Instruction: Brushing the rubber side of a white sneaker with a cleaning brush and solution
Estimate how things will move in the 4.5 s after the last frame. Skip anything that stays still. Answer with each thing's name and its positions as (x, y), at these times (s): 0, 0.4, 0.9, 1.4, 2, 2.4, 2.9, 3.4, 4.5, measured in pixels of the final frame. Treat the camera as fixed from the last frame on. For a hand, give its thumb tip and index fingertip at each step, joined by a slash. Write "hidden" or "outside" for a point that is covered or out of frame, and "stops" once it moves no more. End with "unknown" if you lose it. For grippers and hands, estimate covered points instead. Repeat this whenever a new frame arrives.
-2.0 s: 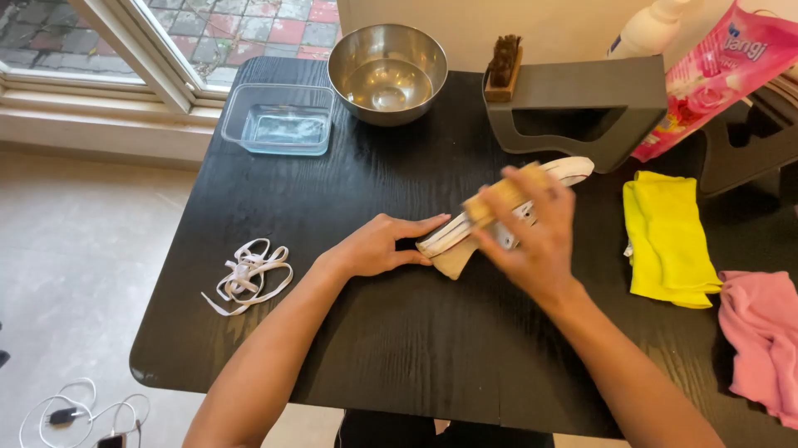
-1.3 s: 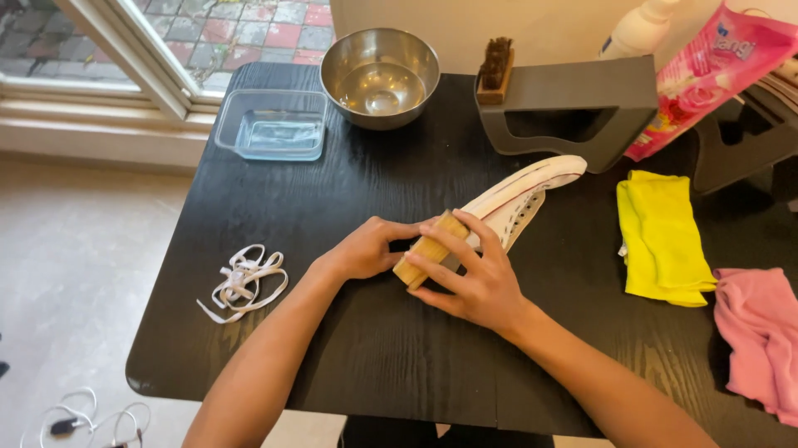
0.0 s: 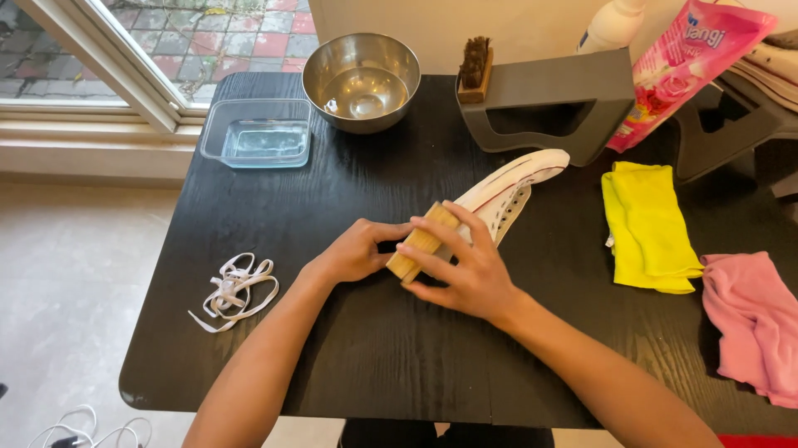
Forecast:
wooden brush with blue bristles: (423, 243) (559, 147) (445, 219) (549, 150) (588, 148) (587, 151) (589, 152) (497, 162) (409, 243)
white sneaker with red stripe: (491, 207) (475, 219) (507, 189) (475, 217) (480, 212) (481, 208) (481, 208) (465, 221) (482, 206)
right hand: (405, 277)/(402, 248) (543, 160)/(565, 128) (423, 257)/(426, 220) (525, 163)/(550, 134) (591, 148)/(603, 131) (582, 154)/(603, 137) (605, 149)/(609, 139) (470, 196)/(478, 156) (401, 281)/(388, 253)

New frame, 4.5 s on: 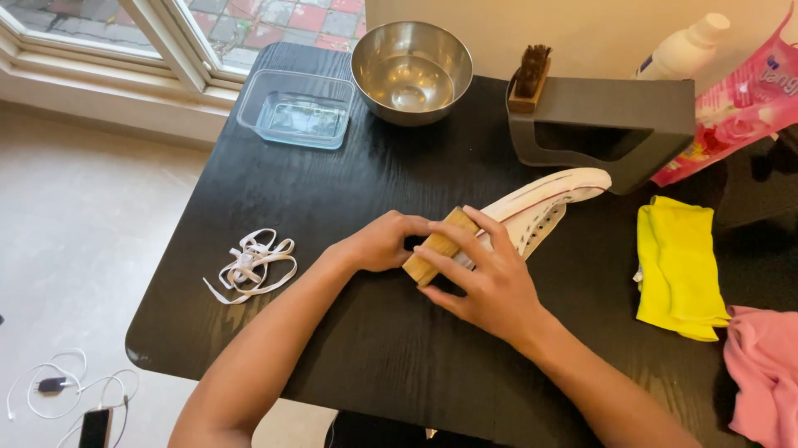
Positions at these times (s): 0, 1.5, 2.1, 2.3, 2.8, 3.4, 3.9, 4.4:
wooden brush with blue bristles: (441, 245) (457, 232) (485, 214) (566, 172) (544, 190) (459, 240) (575, 161) (570, 163)
white sneaker with red stripe: (517, 218) (527, 212) (501, 240) (505, 234) (500, 244) (529, 213) (505, 228) (507, 228)
left hand: (431, 264)/(447, 235) (431, 264)/(448, 234) (438, 270)/(455, 226) (441, 273)/(461, 224) (443, 276)/(465, 229) (435, 268)/(452, 229) (442, 269)/(458, 220) (442, 268)/(457, 221)
right hand: (426, 282)/(420, 252) (439, 273)/(436, 235) (463, 252)/(466, 211) (537, 199)/(555, 160) (517, 218)/(529, 179) (438, 280)/(436, 241) (552, 181)/(574, 145) (543, 187)/(563, 148)

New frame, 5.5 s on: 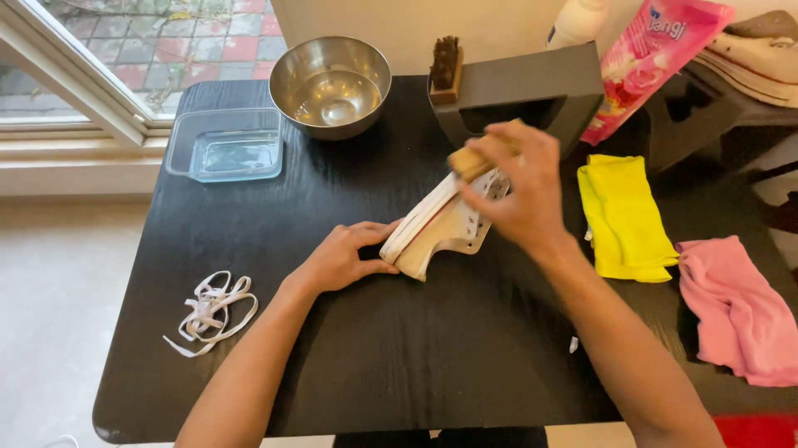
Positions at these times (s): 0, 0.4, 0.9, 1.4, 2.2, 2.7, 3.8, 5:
wooden brush with blue bristles: (486, 151) (443, 182) (486, 153) (550, 133) (517, 143) (515, 141) (501, 144) (551, 138)
left hand: (399, 270)/(405, 227) (395, 267)/(404, 219) (391, 259)/(399, 216) (386, 259)/(396, 217) (389, 267)/(396, 216) (388, 267)/(395, 214) (388, 270)/(396, 215) (392, 269)/(402, 215)
right hand: (459, 182)/(471, 141) (422, 216)/(423, 179) (457, 178)/(477, 141) (535, 135)/(554, 113) (490, 160)/(508, 127) (489, 162)/(509, 123) (475, 170)/(490, 129) (548, 133)/(561, 119)

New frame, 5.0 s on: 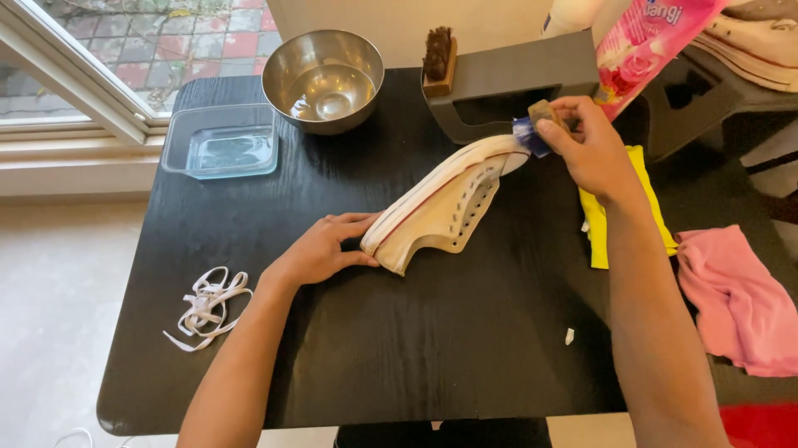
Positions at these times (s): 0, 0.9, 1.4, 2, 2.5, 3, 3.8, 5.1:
wooden brush with blue bristles: (541, 128) (544, 125) (540, 129) (553, 142) (539, 129) (546, 138) (542, 130) (548, 134)
right hand: (538, 123)/(551, 108) (541, 117)/(551, 105) (521, 135)/(539, 113) (559, 119)/(559, 121) (521, 134)/(543, 113) (525, 154)/(550, 128) (523, 142)/(546, 117) (545, 121)/(559, 112)

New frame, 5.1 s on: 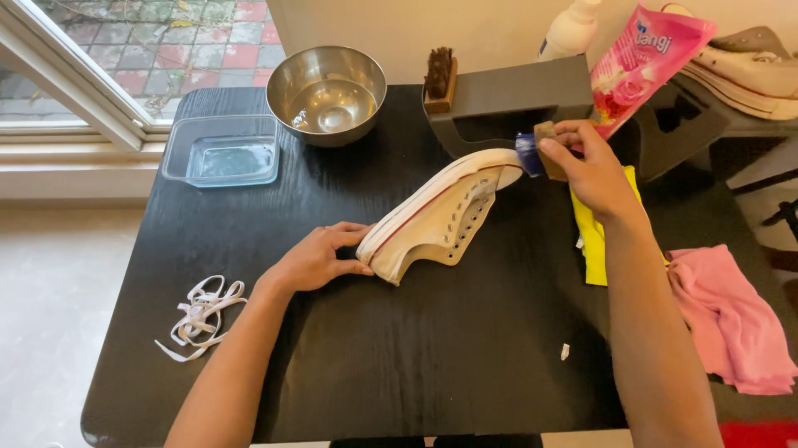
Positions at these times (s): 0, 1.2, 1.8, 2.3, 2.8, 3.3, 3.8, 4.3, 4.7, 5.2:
wooden brush with blue bristles: (544, 152) (481, 164) (529, 135) (530, 147) (505, 149) (481, 158) (444, 186) (393, 232) (447, 182) (502, 145)
white sneaker with red stripe: (434, 213) (433, 228) (439, 220) (437, 219) (433, 224) (433, 232) (428, 241) (458, 211) (430, 239) (441, 227)
left hand: (375, 275)/(383, 228) (377, 278)/(387, 227) (377, 279)/(386, 227) (377, 278)/(387, 228) (379, 281)/(388, 228) (387, 283)/(394, 230) (387, 282)/(394, 232) (386, 282)/(393, 247) (388, 283)/(395, 232) (387, 282)/(394, 231)
right hand: (540, 140)/(554, 131) (461, 189)/(468, 147) (540, 126)/(545, 107) (514, 151)/(530, 125) (489, 164)/(502, 128) (458, 181)/(473, 141) (424, 221)/(424, 180) (381, 277)/(369, 233) (428, 214)/(429, 172) (483, 163)/(502, 127)

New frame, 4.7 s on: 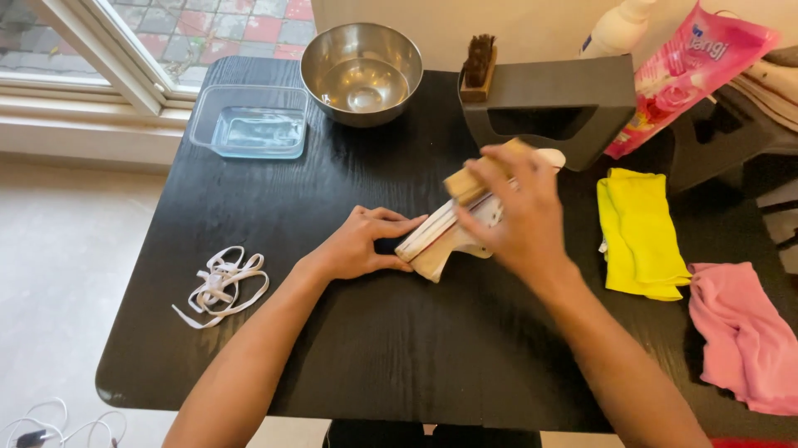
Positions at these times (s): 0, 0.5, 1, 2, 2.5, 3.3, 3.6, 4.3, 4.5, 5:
wooden brush with blue bristles: (484, 173) (543, 141) (465, 183) (505, 161) (534, 145) (513, 154) (566, 142) (579, 153) (579, 146) (583, 152)
white sneaker with red stripe: (456, 230) (469, 219) (456, 229) (461, 223) (466, 218) (457, 217) (464, 210) (466, 205) stops
left hand: (410, 270)/(421, 220) (410, 269)/(420, 219) (410, 270)/(420, 222) (409, 270)/(420, 218) (407, 268)/(418, 218) (394, 258)/(409, 213) (394, 257)/(407, 210) (395, 255)/(410, 215) (395, 252)/(407, 229) (398, 254)/(412, 215)
right hand: (460, 205)/(468, 162) (521, 158)/(545, 122) (445, 222)/(450, 177) (480, 190)/(500, 146) (514, 165)/(539, 126) (490, 179)/(508, 135) (548, 146)/(571, 125) (574, 141)/(592, 136) (588, 137)/(595, 132) (578, 144)/(599, 138)

